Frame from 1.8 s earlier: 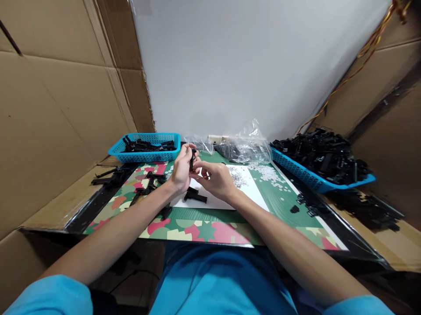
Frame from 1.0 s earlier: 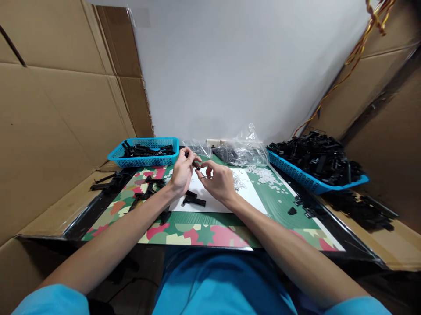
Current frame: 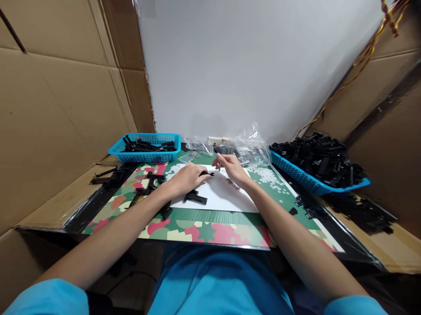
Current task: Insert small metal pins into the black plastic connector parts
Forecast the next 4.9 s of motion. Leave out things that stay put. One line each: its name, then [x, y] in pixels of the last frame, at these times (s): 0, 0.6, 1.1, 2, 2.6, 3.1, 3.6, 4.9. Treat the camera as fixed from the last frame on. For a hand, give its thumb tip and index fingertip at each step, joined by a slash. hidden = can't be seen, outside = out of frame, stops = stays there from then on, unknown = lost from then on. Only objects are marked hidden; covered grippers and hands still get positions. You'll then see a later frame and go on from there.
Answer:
black plastic connector part: [206, 173] [205, 175] [205, 175] [199, 163] [206, 169] [203, 174] [205, 176] [207, 175]
left hand: [212, 175]/[209, 178] [212, 178]/[206, 183] [210, 178]/[211, 181] [205, 160]/[208, 164] [205, 153]/[204, 159] [201, 148]/[209, 159] stops
right hand: [217, 152]/[214, 166] [215, 156]/[215, 163] [214, 158]/[214, 166] [223, 175]/[222, 176] [219, 171]/[220, 173] [208, 167]/[207, 165] [205, 167]/[205, 165] [203, 168]/[201, 168]

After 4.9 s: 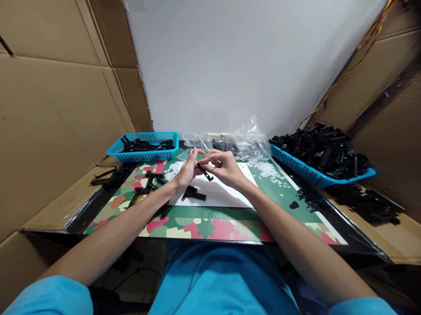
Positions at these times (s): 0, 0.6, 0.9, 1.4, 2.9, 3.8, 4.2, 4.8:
black plastic connector part: [205, 172] [209, 161] [212, 163] [206, 166] [203, 171] [203, 171] [204, 169] [206, 159]
left hand: [197, 147]/[205, 155] [203, 150]/[205, 152] [210, 168]/[209, 161] [206, 170]/[205, 167] [205, 175]/[205, 177] [203, 173]/[202, 178] [203, 171]/[203, 172] [207, 162]/[208, 161]
right hand: [200, 165]/[198, 166] [208, 163]/[206, 163] [213, 164]/[211, 165] [212, 159]/[207, 157] [208, 160]/[212, 172] [202, 157]/[209, 171] [209, 151]/[211, 166] [224, 146]/[223, 158]

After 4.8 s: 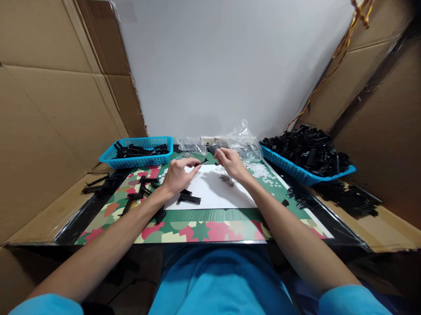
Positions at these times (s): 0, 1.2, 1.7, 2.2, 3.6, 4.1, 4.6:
black plastic connector part: [199, 163] [223, 149] [386, 182] [381, 193] hidden [381, 216] [375, 217]
left hand: [200, 166]/[201, 165] [198, 164]/[200, 146] [200, 170]/[207, 162] [205, 168]/[209, 169] [207, 169]/[207, 174] [205, 168]/[205, 173] [201, 165]/[201, 170]
right hand: [216, 149]/[216, 161] [221, 150]/[224, 149] [372, 183]/[385, 184] [375, 192]/[381, 193] unknown

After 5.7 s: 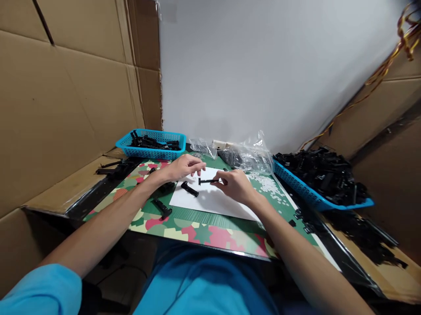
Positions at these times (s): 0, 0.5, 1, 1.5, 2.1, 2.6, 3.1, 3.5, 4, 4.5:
black plastic connector part: [209, 181] [196, 155] [198, 164] [199, 167] [202, 167] [203, 168] [206, 177] [208, 179] stops
left hand: [205, 167]/[202, 173] [193, 159]/[197, 155] [201, 166]/[205, 162] [201, 169]/[205, 171] [207, 170]/[210, 170] [210, 171]/[210, 172] [209, 177]/[210, 176] [211, 182]/[213, 181] [211, 182]/[211, 184] [211, 183]/[211, 185]
right hand: [214, 183]/[214, 183] [206, 178]/[208, 176] [207, 181]/[207, 183] [207, 182]/[207, 183] [210, 167]/[213, 174] [209, 168]/[212, 171] [220, 173]/[220, 176] [217, 175]/[217, 176] stops

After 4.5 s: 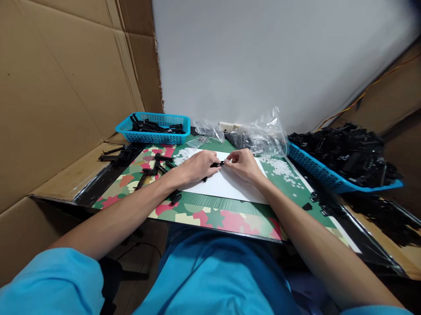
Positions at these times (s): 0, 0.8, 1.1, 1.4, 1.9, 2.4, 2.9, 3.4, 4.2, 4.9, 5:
black plastic connector part: [216, 164] [218, 164] [218, 165] [217, 165] [220, 153] [222, 151] [219, 152] [218, 161] stops
left hand: [220, 167]/[220, 169] [220, 167]/[221, 170] [220, 168]/[220, 171] [220, 168]/[220, 171] [224, 156]/[225, 155] [225, 153]/[226, 150] [221, 155]/[223, 153] [219, 163]/[221, 164] [220, 168]/[221, 169] stops
right hand: [226, 161]/[227, 163] [233, 152]/[236, 161] [229, 158]/[228, 163] [228, 161]/[227, 164] [231, 152]/[228, 158] [232, 149]/[230, 153] [231, 149]/[233, 155] [231, 158]/[229, 162] [229, 163]/[226, 167] [230, 165]/[229, 169] [230, 165]/[229, 169]

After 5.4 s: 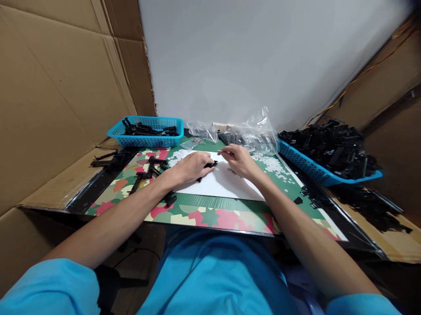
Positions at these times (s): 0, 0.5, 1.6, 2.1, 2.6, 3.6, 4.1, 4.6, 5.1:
black plastic connector part: [210, 164] [210, 165] [208, 163] [207, 158] [212, 160] [210, 152] [209, 150] [213, 158] [212, 165]
left hand: [213, 167]/[213, 170] [212, 168]/[211, 172] [212, 165]/[214, 164] [212, 162]/[214, 160] [213, 164]/[219, 162] [216, 153]/[215, 153] [217, 152]/[216, 151] [216, 161]/[221, 155] [215, 171]/[213, 171]
right hand: [223, 153]/[218, 156] [220, 149]/[221, 155] [228, 141]/[226, 150] [229, 161]/[232, 162] [229, 163]/[230, 165] [218, 156]/[217, 158] [219, 152]/[219, 158] [225, 155]/[222, 157] [217, 165]/[213, 166]

